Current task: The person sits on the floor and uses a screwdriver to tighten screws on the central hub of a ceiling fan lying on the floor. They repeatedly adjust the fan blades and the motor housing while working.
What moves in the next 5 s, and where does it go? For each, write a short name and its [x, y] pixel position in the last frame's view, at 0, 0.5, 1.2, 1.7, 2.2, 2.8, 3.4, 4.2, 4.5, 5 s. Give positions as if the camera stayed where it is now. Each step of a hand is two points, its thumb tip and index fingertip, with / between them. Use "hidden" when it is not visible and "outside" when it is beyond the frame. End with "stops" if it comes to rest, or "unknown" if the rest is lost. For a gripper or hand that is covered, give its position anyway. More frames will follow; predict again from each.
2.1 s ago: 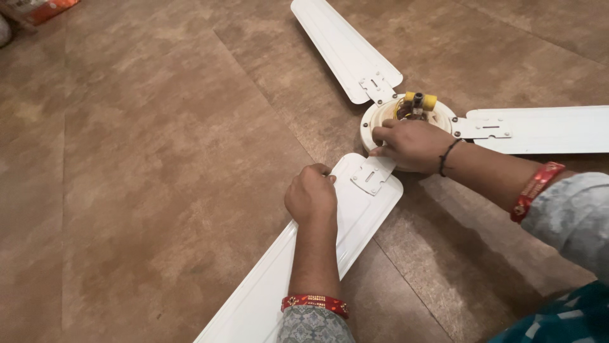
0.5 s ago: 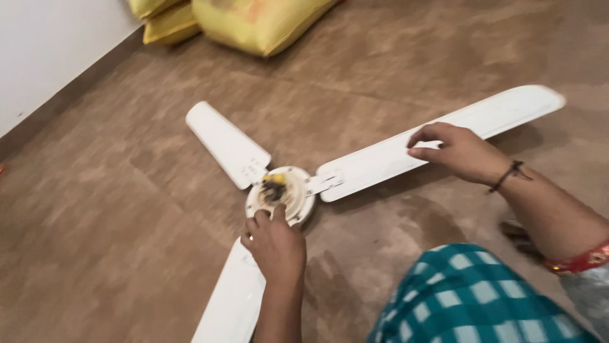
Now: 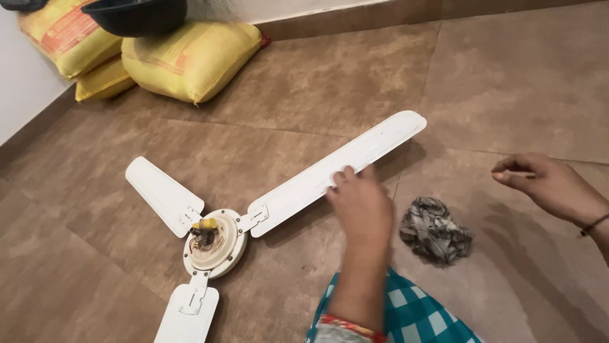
white three-blade ceiling fan: [215, 243] [215, 243] [215, 243] [215, 243] [215, 243] [215, 243] [215, 243] [223, 233] [228, 231] [220, 238]
green-handled screwdriver: hidden hidden hidden hidden hidden hidden hidden [339, 138] [339, 138] [326, 153]
left hand: [377, 186]/[369, 170] [354, 226]/[344, 209] outside outside outside outside [275, 207]/[273, 196] [313, 174]/[311, 176] [330, 172]/[323, 173] [330, 173]/[327, 173]
right hand: [496, 177]/[501, 172] [419, 187]/[423, 178] outside outside outside outside/[86, 323] [354, 182]/[353, 156] [353, 163]/[357, 148] [350, 177]/[355, 167] [345, 181]/[351, 169]

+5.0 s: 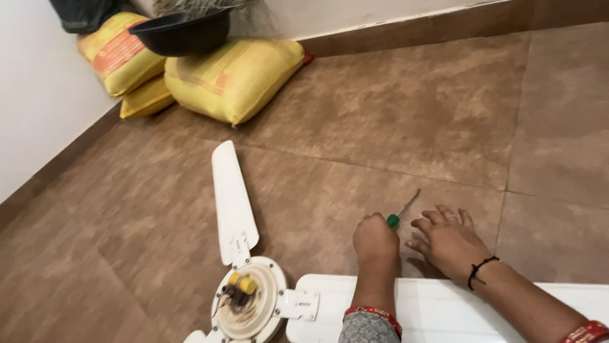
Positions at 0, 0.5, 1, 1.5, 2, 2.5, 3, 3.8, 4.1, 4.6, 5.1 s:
green-handled screwdriver: [394, 220] outside hidden hidden outside outside outside outside outside hidden hidden
left hand: [387, 226]/[382, 225] [276, 275]/[273, 270] outside outside outside [106, 310]/[111, 311] outside outside outside/[190, 341] [209, 310]/[212, 308] [210, 319]/[212, 317]
right hand: [410, 244]/[416, 225] [379, 302]/[378, 265] outside outside outside outside/[197, 297] outside/[253, 313] outside/[246, 324] outside/[246, 324] outside/[245, 325] outside/[243, 325]

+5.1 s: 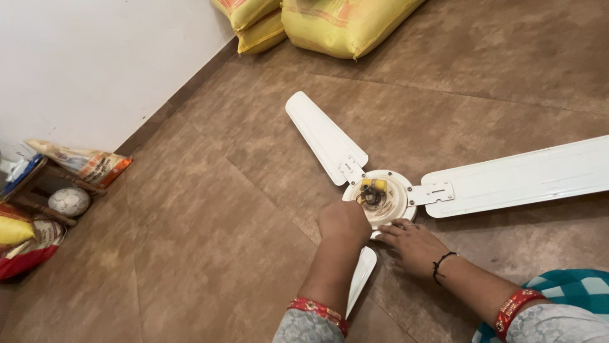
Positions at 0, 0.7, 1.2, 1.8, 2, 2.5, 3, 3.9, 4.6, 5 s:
green-handled screwdriver: hidden [354, 229] [358, 230] [360, 228] [359, 227] [359, 225] [359, 225] hidden [341, 233] [346, 227]
left hand: [357, 220]/[355, 221] [344, 215]/[346, 226] [346, 216]/[346, 223] [348, 210]/[345, 210] [349, 209]/[346, 208] [348, 212]/[346, 207] [349, 211]/[348, 208] [335, 219]/[334, 219] [332, 222]/[339, 235] [331, 220]/[328, 221]

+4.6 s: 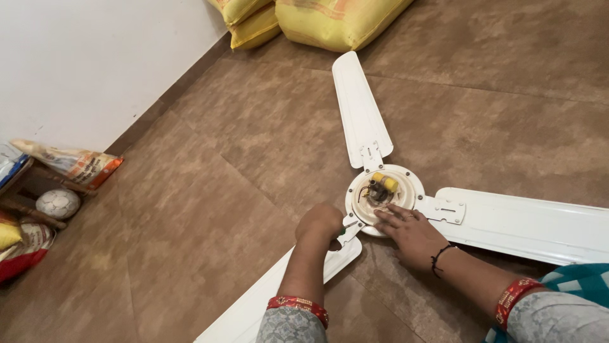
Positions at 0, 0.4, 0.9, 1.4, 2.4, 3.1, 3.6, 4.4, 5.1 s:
green-handled screwdriver: [343, 230] [348, 223] [352, 223] [353, 223] [361, 225] [359, 226] hidden hidden hidden
left hand: [334, 218]/[341, 231] [332, 217]/[329, 217] [339, 215]/[335, 215] [343, 217]/[343, 218] [350, 216]/[348, 217] [349, 219]/[345, 217] [354, 223]/[351, 217] [334, 223]/[333, 223] [353, 215]/[351, 215]

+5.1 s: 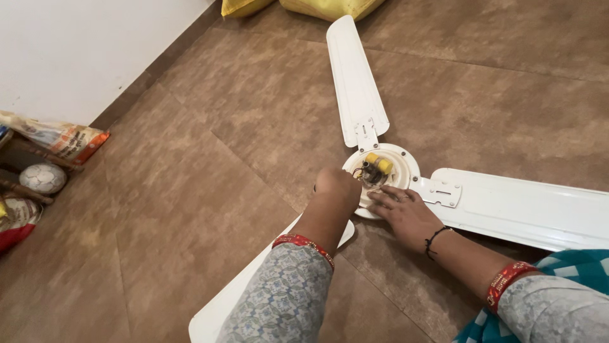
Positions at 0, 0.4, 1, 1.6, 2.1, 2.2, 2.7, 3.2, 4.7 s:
left hand: [348, 196]/[346, 195] [341, 207]/[338, 210] [305, 205]/[307, 200] [312, 194]/[314, 194] [320, 184]/[321, 185] [325, 180]/[326, 180] [333, 184]/[331, 182] [335, 182]/[331, 186] [330, 187]/[329, 184]
right hand: [386, 227]/[371, 208] [391, 221]/[371, 208] [398, 222]/[372, 205] [396, 222]/[372, 206] [394, 223]/[371, 206] [392, 224]/[371, 206] [383, 232]/[364, 206] [390, 226]/[365, 210] [385, 228]/[364, 210]

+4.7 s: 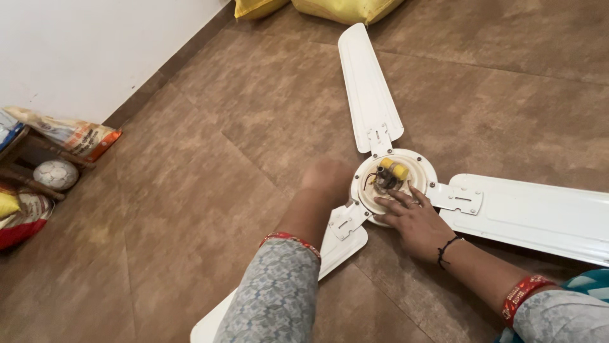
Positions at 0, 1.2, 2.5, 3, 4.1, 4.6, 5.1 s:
green-handled screwdriver: hidden hidden [341, 205] [324, 207] [335, 217] [344, 210] [343, 207]
left hand: [342, 192]/[340, 189] [358, 185]/[356, 184] [327, 209]/[328, 206] [316, 212]/[315, 204] [330, 215]/[329, 228] [329, 205]/[328, 203] [334, 206]/[330, 202]

